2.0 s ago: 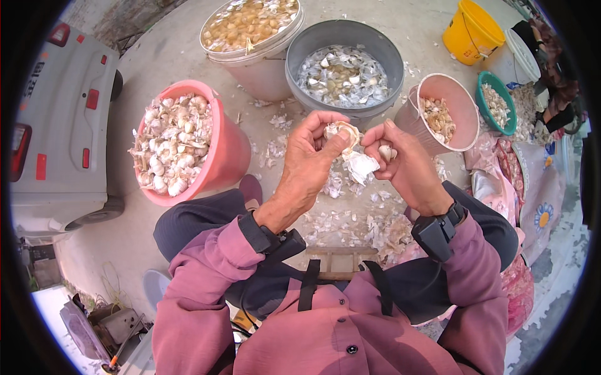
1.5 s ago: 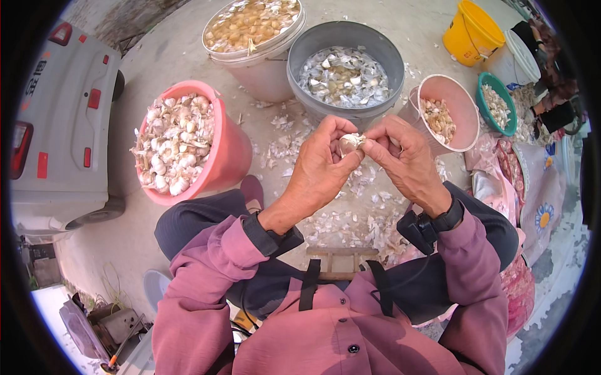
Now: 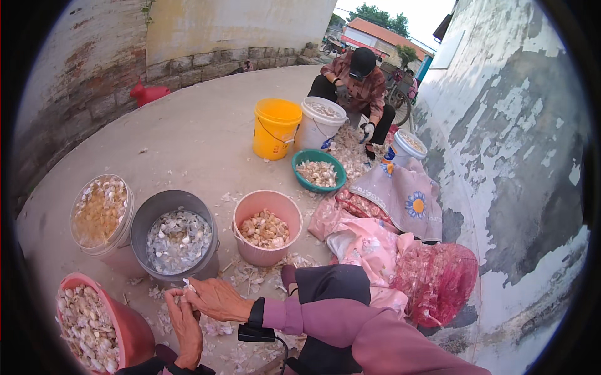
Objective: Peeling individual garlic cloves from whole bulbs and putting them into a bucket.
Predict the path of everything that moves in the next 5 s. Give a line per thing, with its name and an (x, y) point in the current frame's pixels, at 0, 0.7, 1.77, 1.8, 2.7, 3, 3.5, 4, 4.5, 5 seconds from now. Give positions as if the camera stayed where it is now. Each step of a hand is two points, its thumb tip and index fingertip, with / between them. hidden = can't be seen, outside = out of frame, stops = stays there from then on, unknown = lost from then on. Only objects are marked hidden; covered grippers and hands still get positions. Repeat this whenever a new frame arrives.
papery garlic bulb remnant: (187, 285) (202, 285) (194, 284) (194, 285) (181, 294) (186, 299) (188, 302) (190, 301) hidden hidden
unpeeled garlic clove: hidden hidden hidden hidden hidden (200, 285) (203, 291) (206, 295) (209, 299) hidden
left hand: (183, 296)/(185, 294) (184, 288)/(191, 290) (198, 296)/(187, 276) (197, 295)/(187, 277) (173, 294)/(178, 286) (178, 296)/(184, 289) (197, 304)/(190, 291) (192, 299)/(190, 293) (150, 304)/(140, 288) (104, 339)/(102, 333)
right hand: (189, 294)/(197, 289) (200, 299)/(194, 288) (193, 277)/(197, 290) (193, 277)/(196, 290) (189, 293)/(194, 287) (185, 295)/(184, 287) (186, 292)/(188, 297) (203, 287)/(195, 283) (195, 280)/(193, 291) (185, 223)/(183, 208)

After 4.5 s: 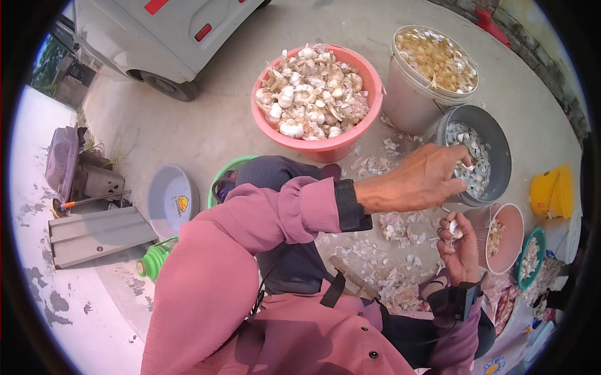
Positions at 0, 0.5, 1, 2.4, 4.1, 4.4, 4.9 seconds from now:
white partial garlic bulb: hidden (335, 93) (333, 89) (466, 195) (474, 208) (463, 209) (464, 203)
left hand: (457, 183)/(458, 161) (315, 113)/(319, 109) (324, 102)/(329, 94) (473, 177)/(475, 197) (491, 190)/(489, 200) (485, 206)/(482, 205) (486, 214)/(483, 208)
right hand: (469, 208)/(458, 210) (518, 182)/(518, 168) (488, 191)/(479, 183) (473, 212)/(487, 195) (505, 214)/(502, 204) (495, 212)/(489, 203) (488, 218)/(492, 207)

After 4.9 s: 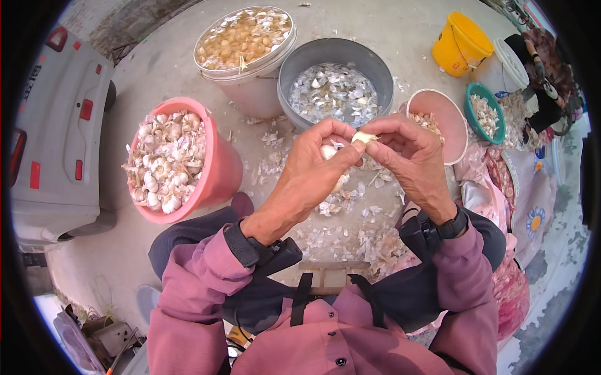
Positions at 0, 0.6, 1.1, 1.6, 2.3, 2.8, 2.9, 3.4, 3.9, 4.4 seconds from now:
white partial garlic bulb: (332, 155) (328, 154) (333, 160) (333, 178) (332, 159) (340, 187) (339, 187) (337, 174) (338, 160) (344, 166)
yellowish garlic clove: (363, 138) (356, 141) (365, 151) (358, 144) (362, 151) (369, 163) (366, 162) (363, 146) (369, 151) (371, 151)
left hand: (362, 147)/(357, 141) (361, 147)/(349, 139) (371, 159)/(363, 146) (352, 141)/(356, 137) (365, 158)/(358, 144) (361, 160)/(368, 153) (358, 157)/(367, 149) (357, 152)/(365, 138) (364, 159)/(361, 149) (363, 163)/(361, 155)
right hand: (368, 149)/(366, 132) (372, 142)/(370, 133) (377, 145)/(378, 140) (374, 153)/(375, 149) (381, 154)/(381, 146) (383, 153)/(382, 150) (382, 154)/(380, 153) (374, 163)/(374, 157) (373, 151)/(368, 146) (374, 157)/(368, 145)

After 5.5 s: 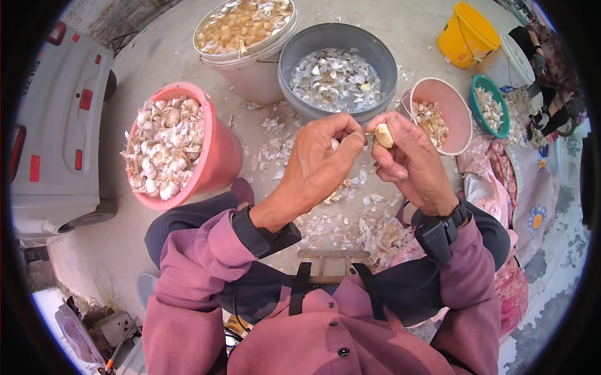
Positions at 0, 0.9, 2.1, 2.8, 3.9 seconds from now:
white partial garlic bulb: (335, 145) (334, 148) (346, 129) (336, 140) (335, 127)
yellowish garlic clove: (383, 136) (370, 143) hidden hidden hidden
left hand: (357, 142)/(359, 145) (365, 145)/(361, 154) (353, 127)/(358, 116) (329, 121)/(332, 135) (326, 106)/(329, 114)
right hand: (395, 119)/(372, 129) (380, 127)/(361, 141) (385, 125)/(383, 126) (336, 149)/(346, 133) (335, 134)/(347, 123)

